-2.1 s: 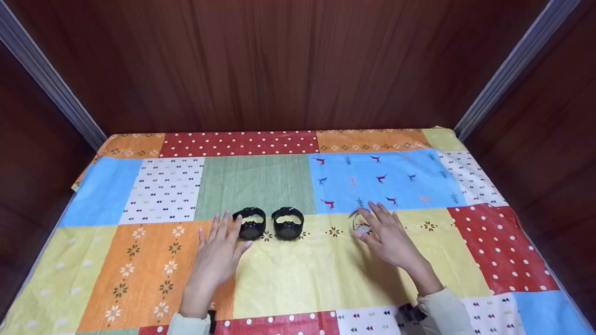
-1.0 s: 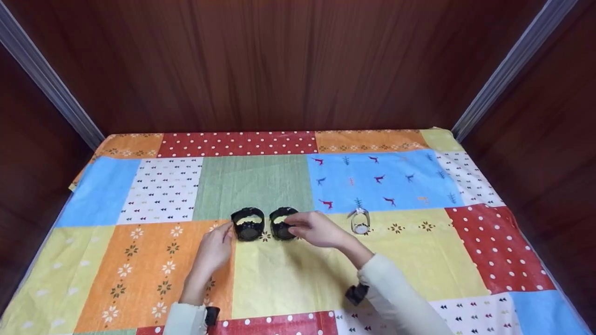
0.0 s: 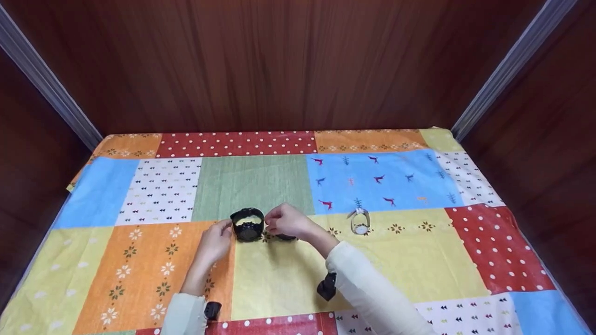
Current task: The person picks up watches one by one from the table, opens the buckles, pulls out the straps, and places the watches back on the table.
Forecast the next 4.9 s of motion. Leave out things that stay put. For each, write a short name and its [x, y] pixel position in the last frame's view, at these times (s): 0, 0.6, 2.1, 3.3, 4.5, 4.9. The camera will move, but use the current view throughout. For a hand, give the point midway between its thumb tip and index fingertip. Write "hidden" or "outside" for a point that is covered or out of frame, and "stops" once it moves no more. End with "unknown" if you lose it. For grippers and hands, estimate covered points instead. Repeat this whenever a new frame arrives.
black digital wristwatch: [248, 231] [247, 230] [284, 221] [310, 226] [313, 222] [310, 214]
left hand: [235, 220] [236, 221] [270, 216] [295, 214] [296, 203] [300, 202]
right hand: [271, 221] [267, 223] [308, 209] [337, 208] [330, 201] [327, 201]

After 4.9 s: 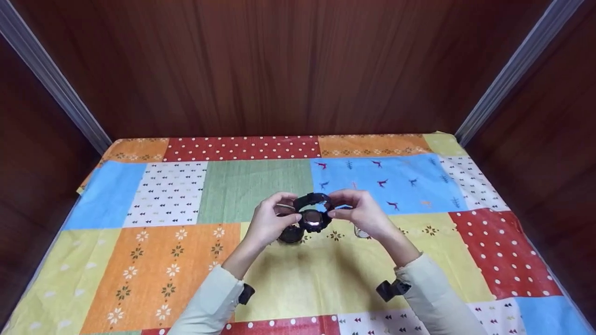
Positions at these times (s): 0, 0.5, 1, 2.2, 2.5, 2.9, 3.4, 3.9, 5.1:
left hand: [303, 205] [304, 210] [308, 211] [320, 212] [319, 212] [317, 211] [314, 211] [306, 214] [307, 215]
right hand: [330, 204] [330, 208] [324, 209] [319, 213] stops

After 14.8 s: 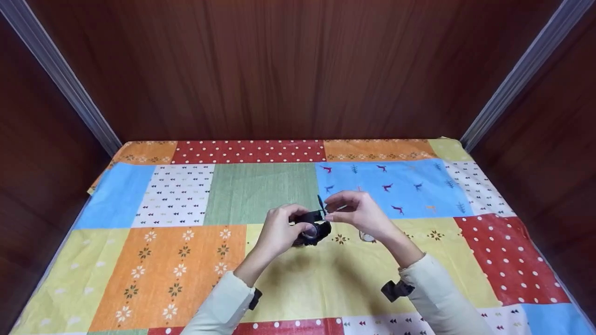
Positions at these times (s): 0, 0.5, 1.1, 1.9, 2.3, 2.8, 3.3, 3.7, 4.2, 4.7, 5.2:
right hand: [328, 208] [328, 219] [326, 221] [328, 220] [329, 220] [331, 218] [334, 218] [335, 217] [338, 215] stops

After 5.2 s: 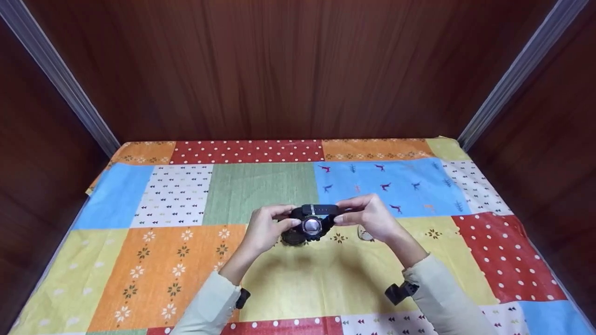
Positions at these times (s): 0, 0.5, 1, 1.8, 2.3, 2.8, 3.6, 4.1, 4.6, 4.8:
black digital wristwatch: [313, 225] [312, 225] [313, 225] [315, 225] [315, 229] [314, 233] [297, 235] [275, 247] [256, 262] [255, 266]
left hand: [304, 212] [302, 214] [304, 215] [297, 209] [297, 209] [297, 208] [282, 207] [261, 218] [245, 235] [243, 240]
right hand: [337, 212] [335, 214] [337, 214] [342, 208] [342, 209] [338, 209] [321, 207] [296, 217] [278, 235] [276, 240]

